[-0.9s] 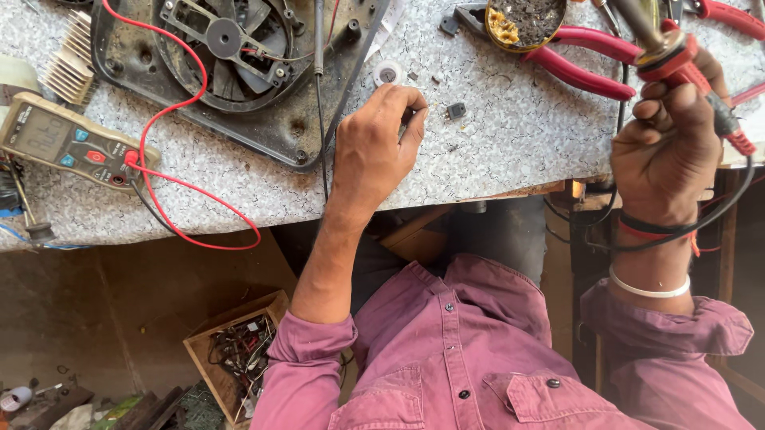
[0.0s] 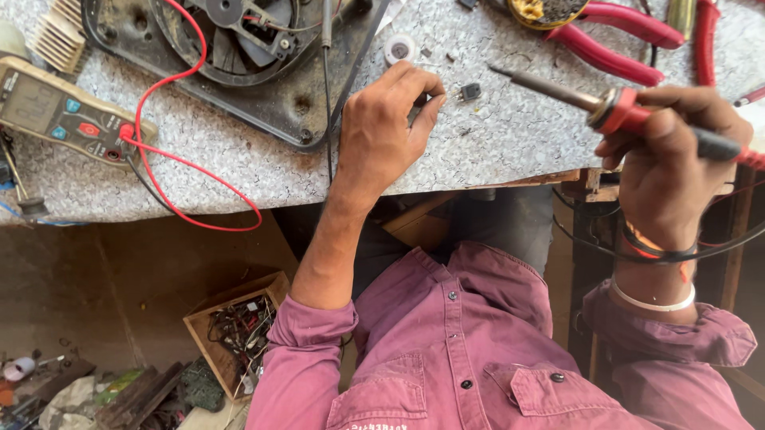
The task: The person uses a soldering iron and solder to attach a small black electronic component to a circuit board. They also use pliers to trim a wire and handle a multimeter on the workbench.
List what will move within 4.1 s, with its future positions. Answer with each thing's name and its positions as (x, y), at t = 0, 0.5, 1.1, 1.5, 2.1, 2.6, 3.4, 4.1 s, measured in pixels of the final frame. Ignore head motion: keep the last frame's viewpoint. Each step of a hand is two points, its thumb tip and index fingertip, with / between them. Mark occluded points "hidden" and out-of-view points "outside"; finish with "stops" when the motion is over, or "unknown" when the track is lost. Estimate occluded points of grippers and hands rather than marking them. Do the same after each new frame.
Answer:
red and black soldering iron: (622, 112) (564, 134) (547, 139) (545, 141) (543, 142) (565, 137) (556, 144) (549, 143)
right hand: (670, 116)/(641, 122) (579, 139)/(585, 129) (564, 142)/(571, 135) (558, 152)/(571, 138) (555, 151)/(566, 139) (582, 148)/(587, 133) (571, 154)/(581, 141) (563, 155)/(576, 140)

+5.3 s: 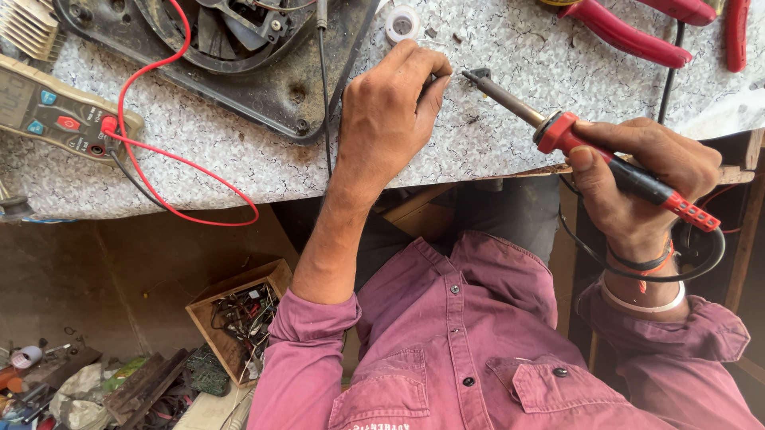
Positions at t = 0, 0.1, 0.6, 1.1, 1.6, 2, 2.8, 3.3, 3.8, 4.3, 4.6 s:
red and black soldering iron: (559, 134) (560, 133) (588, 130) (705, 130) (707, 127) (714, 125) (709, 124) (695, 125) (695, 125) (682, 123) (681, 125)
small black electronic component: (480, 74) (480, 74) (480, 74) (480, 74) (480, 74) (480, 74) (480, 74) (480, 74) (476, 46) (474, 50) (472, 56)
left hand: (448, 80)/(443, 69) (448, 80)/(443, 69) (445, 81)/(443, 58) (486, 71)/(508, 45) (494, 61)/(503, 45) (482, 84)/(486, 56) (442, 105)/(473, 29) (476, 70)/(507, 46) (473, 65)/(480, 30) (474, 62)/(486, 33) (466, 70)/(484, 39)
right hand: (568, 144)/(585, 131) (567, 145)/(585, 132) (609, 145)/(614, 125) (745, 165)/(728, 134) (741, 163)/(727, 132) (748, 165)/(727, 136) (748, 156)/(729, 124) (725, 162)/(717, 131) (729, 155)/(717, 134) (713, 151)/(705, 129) (714, 153)/(706, 130)

